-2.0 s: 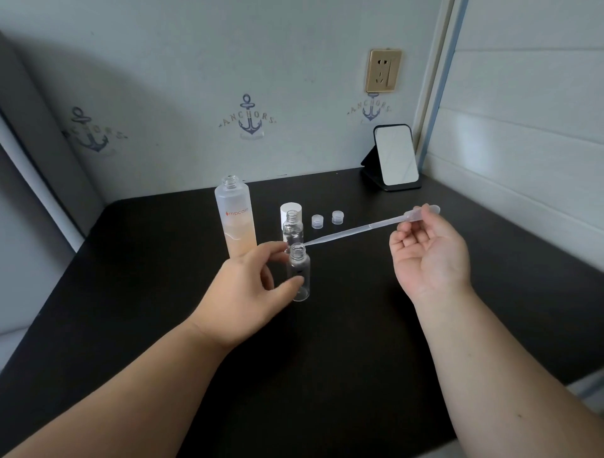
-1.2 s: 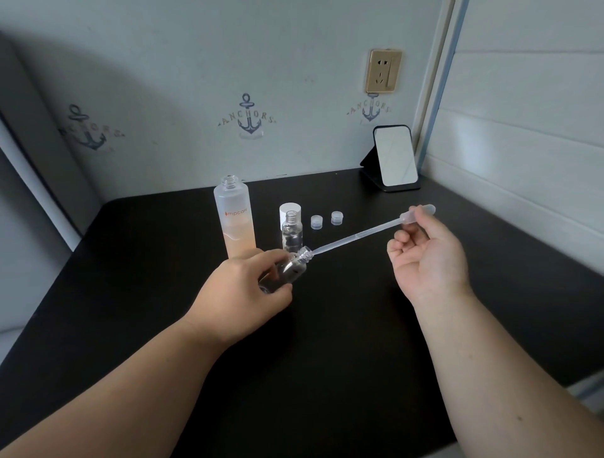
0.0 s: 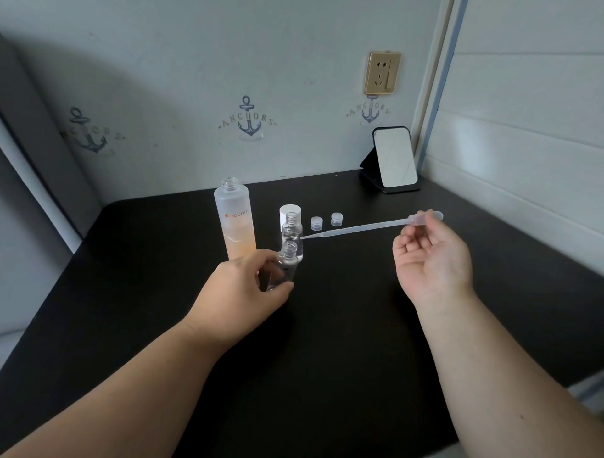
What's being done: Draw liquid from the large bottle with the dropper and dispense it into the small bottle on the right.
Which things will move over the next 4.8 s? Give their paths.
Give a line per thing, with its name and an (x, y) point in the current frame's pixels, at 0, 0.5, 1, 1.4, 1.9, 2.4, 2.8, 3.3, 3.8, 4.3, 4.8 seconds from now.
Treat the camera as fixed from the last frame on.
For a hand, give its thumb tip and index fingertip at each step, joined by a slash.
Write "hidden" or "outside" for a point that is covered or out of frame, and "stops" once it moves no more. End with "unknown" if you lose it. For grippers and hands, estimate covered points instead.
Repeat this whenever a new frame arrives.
large frosted peach bottle: (237, 229) (237, 229) (238, 229) (248, 228) (255, 237) (263, 243) (265, 245) (265, 245) (251, 236) (242, 231) (240, 231)
translucent plastic dropper: (374, 227) (366, 222) (360, 219) (359, 205) (365, 213) (331, 225) (314, 232) (336, 225) (364, 214) (363, 227) (362, 229)
left hand: (291, 286)/(286, 264) (256, 244)/(261, 248) (258, 245)/(236, 227) (256, 247)/(246, 230) (251, 256)/(245, 227) (257, 261)/(250, 228) (259, 264)/(252, 228) (257, 265)/(250, 230) (250, 254)/(236, 225) (259, 246)/(238, 230) (240, 239)/(226, 221)
right hand: (416, 215)/(421, 214) (410, 216)/(407, 213) (402, 214)/(401, 213) (409, 207)/(410, 208) (409, 207)/(411, 211) (368, 220)/(374, 210) (345, 226)/(343, 222) (383, 212)/(376, 211) (415, 209)/(412, 212) (410, 209)/(409, 213) (408, 209)/(408, 213)

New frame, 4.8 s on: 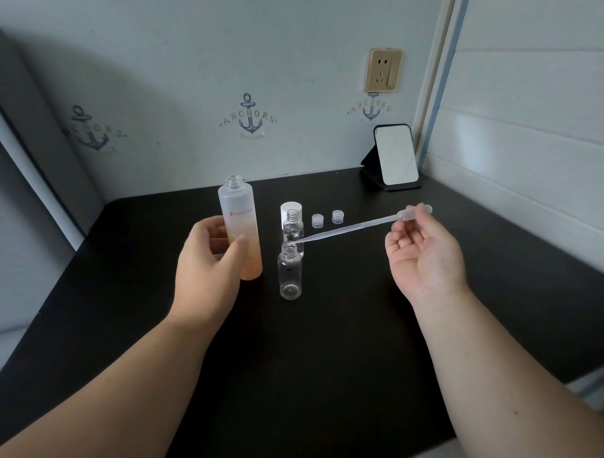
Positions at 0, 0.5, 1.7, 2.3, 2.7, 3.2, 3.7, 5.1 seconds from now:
large frosted peach bottle: (242, 228) (241, 227) (241, 227) (241, 227) (241, 227) (241, 227) (241, 227) (263, 244)
translucent plastic dropper: (363, 226) (364, 226) (363, 233) (363, 232) (371, 225) (362, 230) (356, 217) (348, 221)
left hand: (241, 236)/(228, 218) (262, 265)/(273, 253) (287, 291)/(296, 260) (288, 290)/(295, 256) (293, 287)/(292, 259) (310, 292)/(298, 265) (252, 243)/(219, 210) (261, 263)/(256, 226)
right hand: (409, 206)/(409, 210) (410, 207)/(409, 210) (405, 212)/(412, 211) (407, 210)/(411, 211) (419, 209)/(419, 211) (407, 214)/(406, 218) (404, 210)/(404, 214) (389, 212)/(390, 212)

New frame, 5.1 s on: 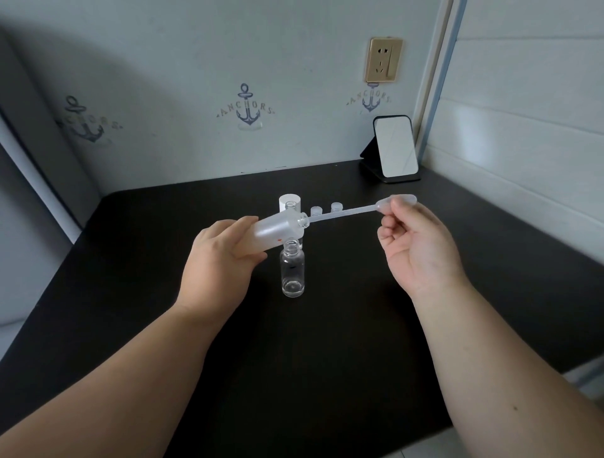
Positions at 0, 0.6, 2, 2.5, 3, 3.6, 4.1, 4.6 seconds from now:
large frosted peach bottle: (261, 236) (266, 242) (246, 220) (237, 220) stops
translucent plastic dropper: (346, 212) (315, 231) (362, 215) (361, 222) (362, 221) (364, 221) (365, 223) (362, 226)
left hand: (259, 256)/(254, 218) (265, 257)/(261, 222) (260, 236)/(245, 215) (259, 233)/(229, 210) (243, 244)/(251, 231) (297, 283)/(294, 254) (287, 286)/(296, 256) (287, 286)/(297, 253)
right hand: (388, 203)/(389, 204) (345, 225)/(338, 221) (408, 205)/(410, 208) (407, 203)/(408, 208) (408, 203)/(404, 207) (409, 203)/(405, 208) (408, 201)/(411, 203) (406, 205)/(414, 206)

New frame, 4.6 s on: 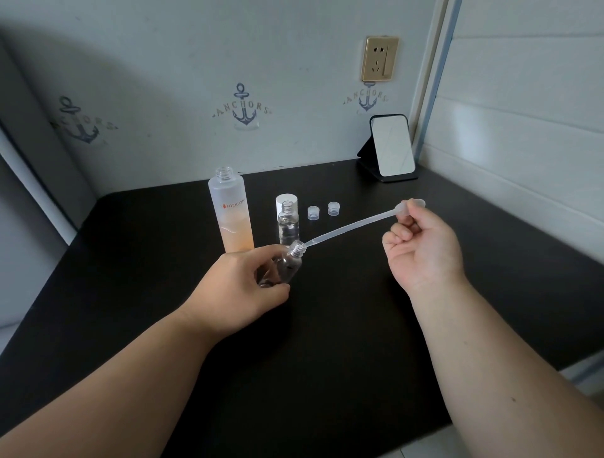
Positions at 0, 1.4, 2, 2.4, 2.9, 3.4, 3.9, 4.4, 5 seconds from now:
large frosted peach bottle: (232, 219) (232, 219) (238, 220) (247, 225) (256, 232) (266, 239) (266, 239) (257, 234) (243, 220)
translucent plastic dropper: (359, 225) (363, 212) (356, 199) (355, 195) (360, 207) (325, 222) (313, 227) (351, 207) (359, 213)
left hand: (284, 286)/(294, 253) (220, 227)/(205, 212) (255, 238)/(241, 215) (254, 243)/(244, 212) (250, 252)/(246, 216) (259, 258)/(257, 220) (257, 257)/(256, 219) (250, 254)/(244, 218) (256, 240)/(242, 220)
right hand: (403, 203)/(410, 204) (409, 200)/(408, 206) (405, 199)/(401, 202) (408, 194)/(404, 199) (406, 200)/(405, 203) (368, 208)/(364, 207) (349, 219)/(343, 216) (397, 198)/(393, 202) (408, 201)/(411, 206)

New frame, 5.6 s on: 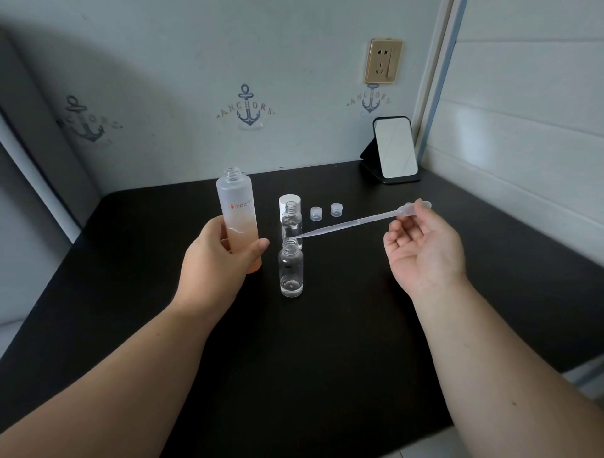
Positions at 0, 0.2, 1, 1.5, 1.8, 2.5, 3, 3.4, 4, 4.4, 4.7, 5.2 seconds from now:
large frosted peach bottle: (241, 220) (239, 220) (239, 220) (239, 220) (239, 220) (239, 220) (239, 220) (240, 220) (248, 221) (254, 226) (260, 234) (268, 238)
translucent plastic dropper: (361, 221) (362, 221) (362, 222) (364, 224) (362, 224) (367, 222) (367, 217) (363, 211) (357, 193) (360, 200) (357, 207) (315, 224)
left hand: (264, 238)/(235, 214) (241, 237)/(218, 205) (300, 283)/(294, 255) (286, 284)/(294, 258) (285, 285)/(294, 257) (295, 285)/(296, 258) (269, 248)/(272, 237) (254, 241)/(224, 205) (260, 242)/(247, 213) (254, 247)/(247, 214) (253, 254)/(247, 216) (259, 255)/(257, 220)
right hand: (407, 203)/(403, 209) (408, 201)/(403, 207) (407, 203)/(401, 208) (406, 204)/(410, 206) (408, 202)/(414, 204) (411, 204)/(412, 206) (413, 205)/(408, 209) (409, 202)/(406, 208) (412, 196)/(405, 199) (410, 197)/(406, 201) (398, 201)/(402, 202) (351, 216)/(348, 213)

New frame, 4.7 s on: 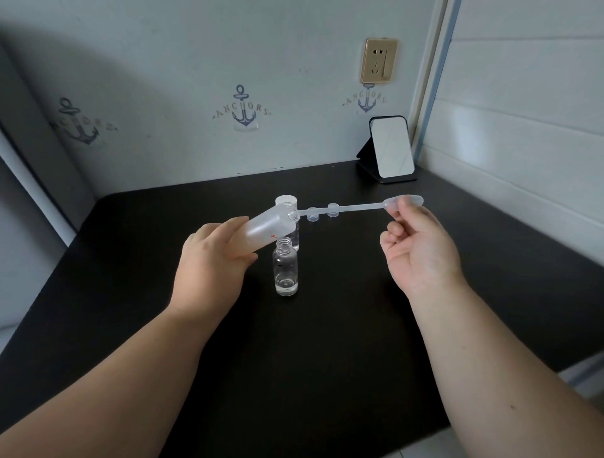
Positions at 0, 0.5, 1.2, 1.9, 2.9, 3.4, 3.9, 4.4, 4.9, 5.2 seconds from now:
large frosted peach bottle: (256, 235) (264, 239) (263, 238) (240, 221) (235, 220) stops
translucent plastic dropper: (353, 208) (311, 225) (323, 219) (363, 209) (361, 218) (361, 219) (364, 222) (359, 222) (361, 221) (363, 216)
left hand: (249, 255)/(243, 218) (255, 257)/(253, 221) (252, 258)/(249, 221) (251, 241)/(233, 213) (243, 244)/(244, 229) (298, 283)/(289, 264) (283, 284)/(291, 256) (283, 279)/(290, 251) (289, 279)/(290, 254) (297, 285)/(285, 259)
right hand: (394, 201)/(397, 202) (346, 217)/(344, 213) (366, 207)/(359, 205) (414, 200)/(410, 206) (409, 199)/(409, 207) stops

